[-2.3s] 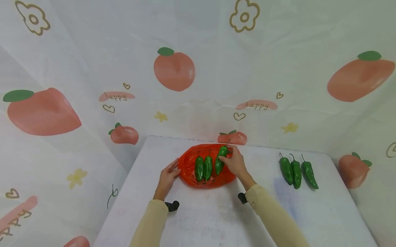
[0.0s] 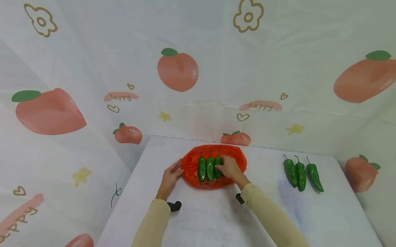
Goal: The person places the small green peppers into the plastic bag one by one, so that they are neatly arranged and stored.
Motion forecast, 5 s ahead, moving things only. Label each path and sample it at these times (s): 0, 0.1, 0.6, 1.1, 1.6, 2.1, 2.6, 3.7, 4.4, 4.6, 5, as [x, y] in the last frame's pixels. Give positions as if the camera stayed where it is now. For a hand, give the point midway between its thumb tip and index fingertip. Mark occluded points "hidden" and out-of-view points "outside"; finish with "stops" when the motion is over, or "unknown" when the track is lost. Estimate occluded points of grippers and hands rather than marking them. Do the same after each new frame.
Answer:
right hand: [215, 163] [215, 163] [214, 162] [212, 160] [215, 161] [219, 161] [226, 161] [242, 165] [253, 168] [256, 168] [265, 169]

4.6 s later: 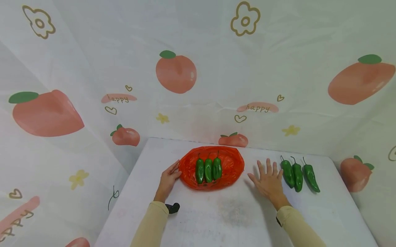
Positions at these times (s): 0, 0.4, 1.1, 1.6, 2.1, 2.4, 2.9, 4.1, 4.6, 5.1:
small green pepper: [288, 174] [288, 174] [288, 174] [285, 169] [286, 170] [283, 169] [282, 172] [274, 171] [268, 170] [259, 167]
right hand: [253, 169] [263, 170] [276, 170] [284, 170] [287, 169] [284, 167] [282, 166] [274, 164] [268, 162] [258, 158]

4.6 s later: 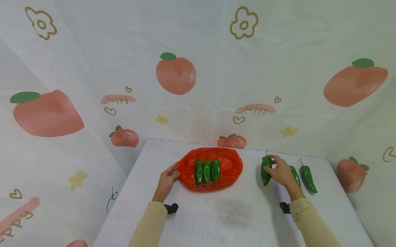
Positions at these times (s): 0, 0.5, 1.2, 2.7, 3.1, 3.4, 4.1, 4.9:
small green pepper: [266, 170] [258, 167] [241, 165] [212, 166] [207, 168] [205, 169] [202, 172] [202, 172]
right hand: [266, 163] [257, 159] [241, 156] [211, 159] [206, 160] [204, 161] stops

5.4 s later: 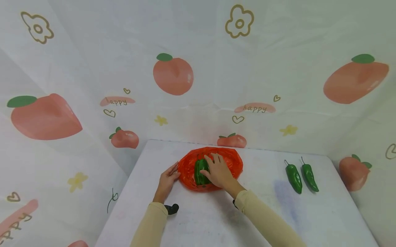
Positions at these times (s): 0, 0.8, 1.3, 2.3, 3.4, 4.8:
right hand: [201, 164] [209, 164] [220, 164] [241, 162] [274, 166] [293, 172]

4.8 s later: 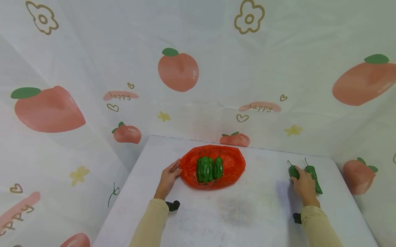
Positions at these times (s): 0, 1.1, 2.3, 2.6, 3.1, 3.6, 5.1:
small green pepper: [294, 175] [287, 174] [268, 164] [263, 163] [252, 161] [241, 161] [218, 164]
right hand: [296, 174] [289, 168] [270, 157] [263, 157] [253, 155] [241, 154] [217, 157]

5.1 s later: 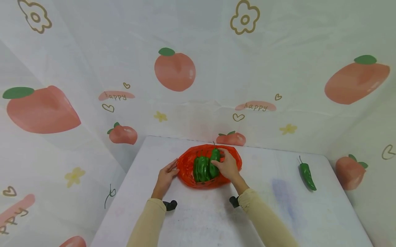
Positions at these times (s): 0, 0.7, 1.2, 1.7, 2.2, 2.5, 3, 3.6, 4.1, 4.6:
right hand: [214, 156] [211, 159] [210, 162] [211, 162] [210, 163] [210, 161] [214, 161] [221, 161] [228, 162] [236, 164]

